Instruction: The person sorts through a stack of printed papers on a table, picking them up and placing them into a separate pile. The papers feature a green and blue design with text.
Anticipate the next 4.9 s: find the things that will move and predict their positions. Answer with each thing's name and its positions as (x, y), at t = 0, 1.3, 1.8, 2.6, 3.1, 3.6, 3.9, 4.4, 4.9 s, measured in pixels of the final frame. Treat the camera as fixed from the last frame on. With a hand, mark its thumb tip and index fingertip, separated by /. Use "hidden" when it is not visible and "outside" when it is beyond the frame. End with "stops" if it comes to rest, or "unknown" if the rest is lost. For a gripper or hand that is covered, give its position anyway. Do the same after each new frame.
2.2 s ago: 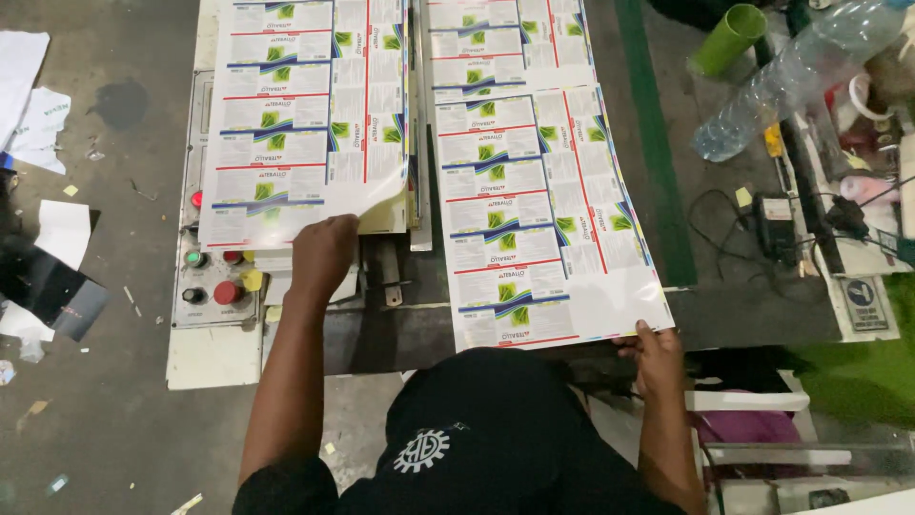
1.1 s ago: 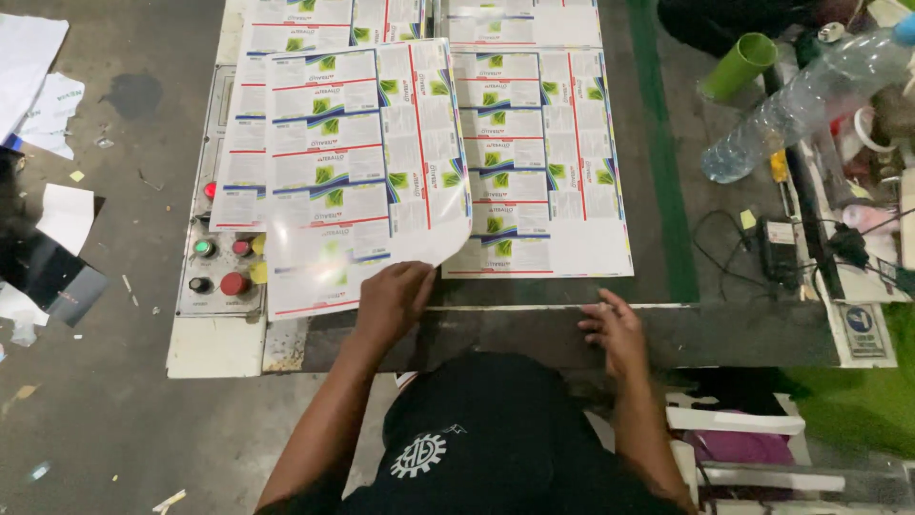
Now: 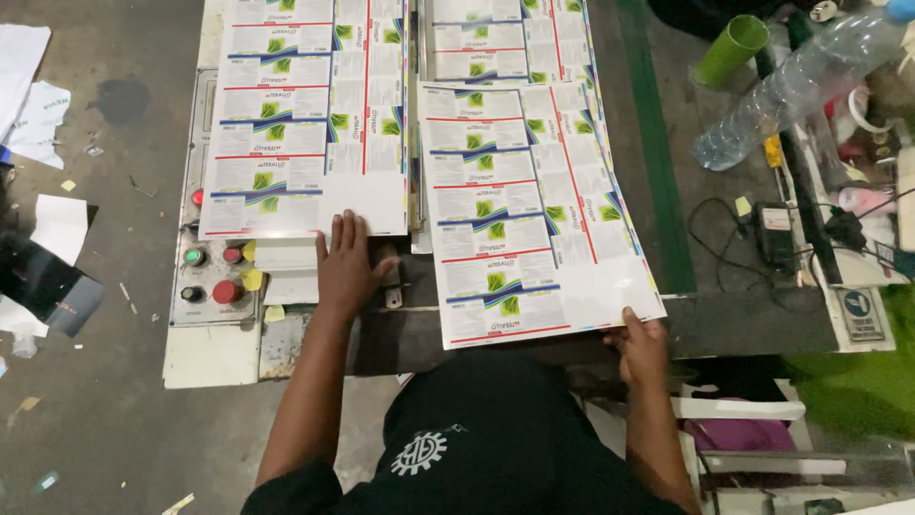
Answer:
printed label sheet: (533, 215) (532, 199) (515, 57) stops
printed label sheet: (309, 112) (341, 159) (350, 179) (465, 221) (560, 216) (567, 222) (566, 216) (529, 190) (510, 48)
printed label sheet: hidden (227, 120) (227, 120) (227, 120) (227, 120) (309, 115) (309, 123) (322, 147) (324, 171)
left hand: (393, 257)/(358, 216) (396, 265)/(390, 267) (410, 276)/(408, 271) (462, 283)/(461, 267) (375, 251)/(350, 218) (361, 232)/(357, 227) (353, 216)/(351, 214) (372, 249)/(370, 244) (392, 267)/(389, 262)
right hand: (628, 310)/(625, 301) (612, 298)/(609, 289) (604, 292)/(606, 276) (578, 301)/(573, 294) (645, 323)/(645, 311) (647, 323)/(646, 314) (644, 321)/(644, 311) (603, 286)/(601, 277) (588, 246)/(591, 235)

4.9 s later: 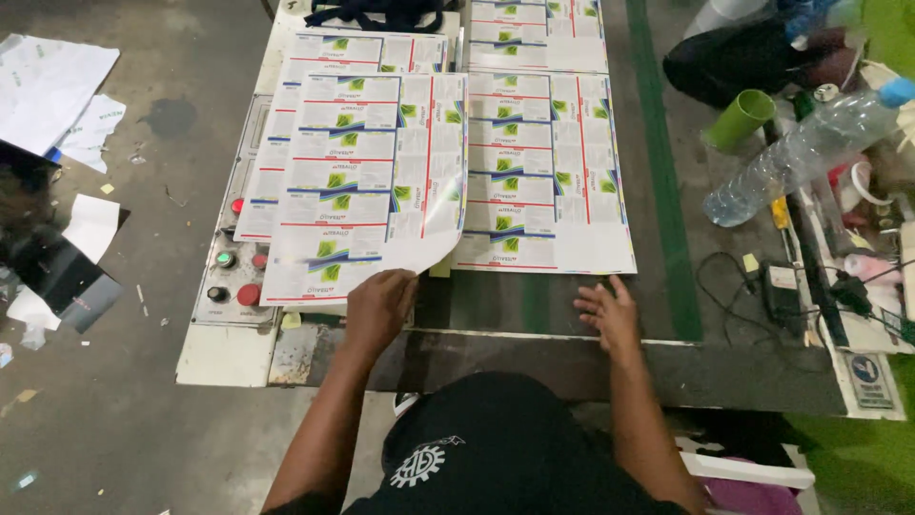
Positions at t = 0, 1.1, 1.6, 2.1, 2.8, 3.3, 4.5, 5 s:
printed label sheet: (369, 186) (557, 251) (561, 258) (554, 219) (550, 73) stops
printed label sheet: (274, 132) (274, 132) (357, 139) (375, 174) (461, 240) (556, 241) (556, 247) (537, 86)
printed label sheet: hidden hidden hidden (363, 127) (363, 127) (363, 127) (378, 176) (384, 192)
left hand: (414, 283)/(411, 279) (418, 267)/(386, 228) (378, 245)/(380, 247) (403, 263)/(400, 259) (535, 356)/(530, 342) (420, 252)/(398, 220) (410, 272)/(407, 271) (424, 281)/(422, 277)
right hand: (599, 286)/(603, 276) (639, 358)/(638, 347) (638, 363)/(636, 354) (615, 318)/(611, 313) (547, 338)/(537, 341) (630, 353)/(629, 343) (624, 372)/(621, 364) (621, 340)/(625, 329)

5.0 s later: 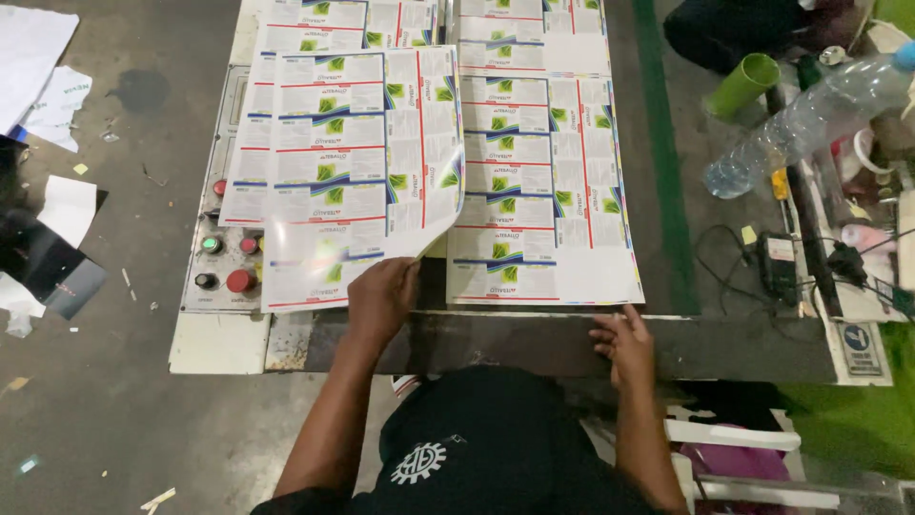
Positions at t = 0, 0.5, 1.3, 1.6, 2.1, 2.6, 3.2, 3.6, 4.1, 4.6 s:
printed label sheet: (365, 175) (429, 230) (564, 234) (562, 239) (548, 244) (544, 203) (536, 36) stops
printed label sheet: (253, 114) (253, 114) (253, 114) (335, 113) (355, 155) (351, 173) (377, 228) (408, 223) (527, 231) (561, 230)
left hand: (412, 265)/(410, 261) (528, 345)/(518, 329) (392, 246)/(377, 215) (372, 218)/(373, 216) (397, 246)/(392, 243) (393, 265)/(390, 261) (459, 335)/(459, 328) (444, 350)/(447, 329) (387, 251)/(378, 224) (368, 230)/(368, 217)
right hand: (614, 317)/(618, 305) (537, 322)/(526, 321) (639, 344)/(637, 337) (637, 350)/(634, 343) (626, 352)/(624, 344) (617, 306)/(616, 298) (499, 332)/(492, 318) (513, 330)/(507, 323) (605, 345)/(603, 335) (635, 338)/(636, 327)

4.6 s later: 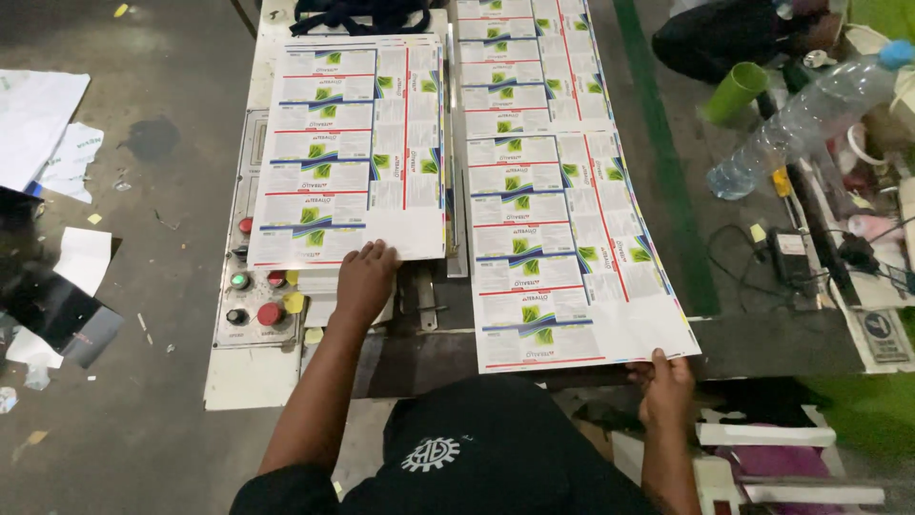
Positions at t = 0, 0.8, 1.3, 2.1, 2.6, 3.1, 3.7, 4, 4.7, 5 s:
printed label sheet: (575, 250) (563, 231) (585, 68) (585, 68) (585, 68) (585, 68) (585, 68) (585, 68) hidden hidden
printed label sheet: (353, 150) (373, 186) (392, 198) (505, 216) (559, 216) (593, 209) (605, 205) (590, 198) (600, 123) (600, 123)
printed label sheet: hidden (372, 111) (372, 111) (372, 111) (372, 111) (390, 139) (405, 138) (410, 138) (459, 185) (484, 190)
left hand: (389, 265)/(387, 252) (396, 281)/(391, 278) (427, 291)/(424, 282) (482, 284)/(480, 266) (426, 255)/(385, 228) (415, 266)/(404, 247) (423, 247)/(418, 243) (431, 245)/(427, 238) (521, 283)/(519, 271) (569, 310)/(567, 289)
right hand: (658, 352)/(656, 341) (639, 328)/(634, 323) (616, 317)/(616, 304) (583, 299)/(570, 303) (609, 307)/(597, 313) (625, 306)/(612, 311) (628, 317)/(616, 315) (623, 306)/(614, 302) (557, 301)/(546, 289) (557, 296)/(547, 281)

